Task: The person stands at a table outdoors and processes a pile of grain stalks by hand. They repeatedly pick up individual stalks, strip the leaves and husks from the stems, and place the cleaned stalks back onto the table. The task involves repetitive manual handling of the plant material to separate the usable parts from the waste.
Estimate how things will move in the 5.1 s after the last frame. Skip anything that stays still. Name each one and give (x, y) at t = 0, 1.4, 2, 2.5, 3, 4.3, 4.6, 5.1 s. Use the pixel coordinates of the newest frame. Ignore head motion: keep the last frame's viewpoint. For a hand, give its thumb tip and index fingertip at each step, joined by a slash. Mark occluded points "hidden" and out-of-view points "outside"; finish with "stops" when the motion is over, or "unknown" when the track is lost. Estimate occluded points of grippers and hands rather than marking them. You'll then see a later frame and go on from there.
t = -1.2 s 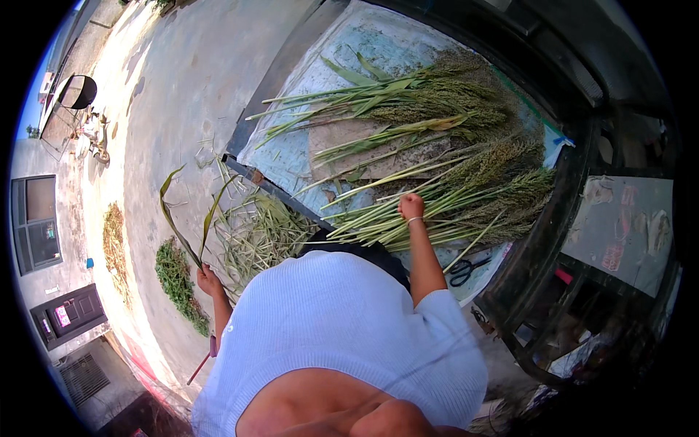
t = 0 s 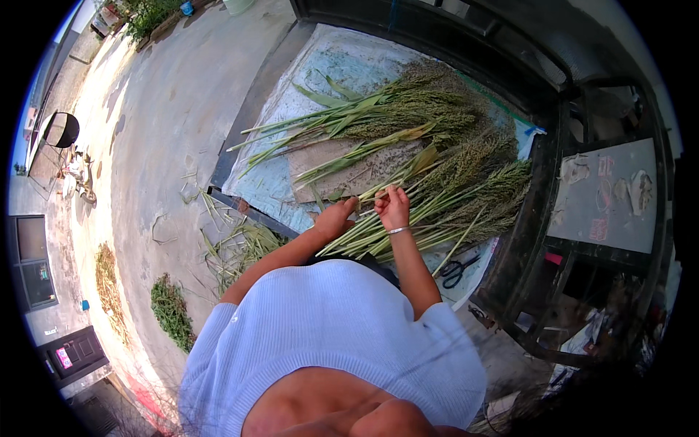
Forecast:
green grain stalk with seed head: (402, 186) (401, 181) (398, 178) (393, 173) (392, 177) hidden hidden hidden
long bent yellow-green leaf: (402, 175) (168, 131) hidden hidden hidden hidden hidden hidden
thin leaf husk strip: hidden hidden (333, 217) (240, 268) (192, 295) hidden hidden hidden
left hand: (352, 223)/(354, 202) (170, 186)/(184, 206) (334, 223)/(337, 231) (312, 245)/(312, 249) (203, 312)/(200, 321) (330, 237)/(321, 235) (338, 233)/(337, 235) (344, 225)/(340, 223)
right hand: (393, 185)/(389, 190) (398, 174)/(391, 178) (402, 168)/(394, 170) (408, 159)/(401, 156) (384, 175)/(392, 170) (361, 207)/(360, 206) (367, 203)/(365, 202) (357, 216)/(356, 212)

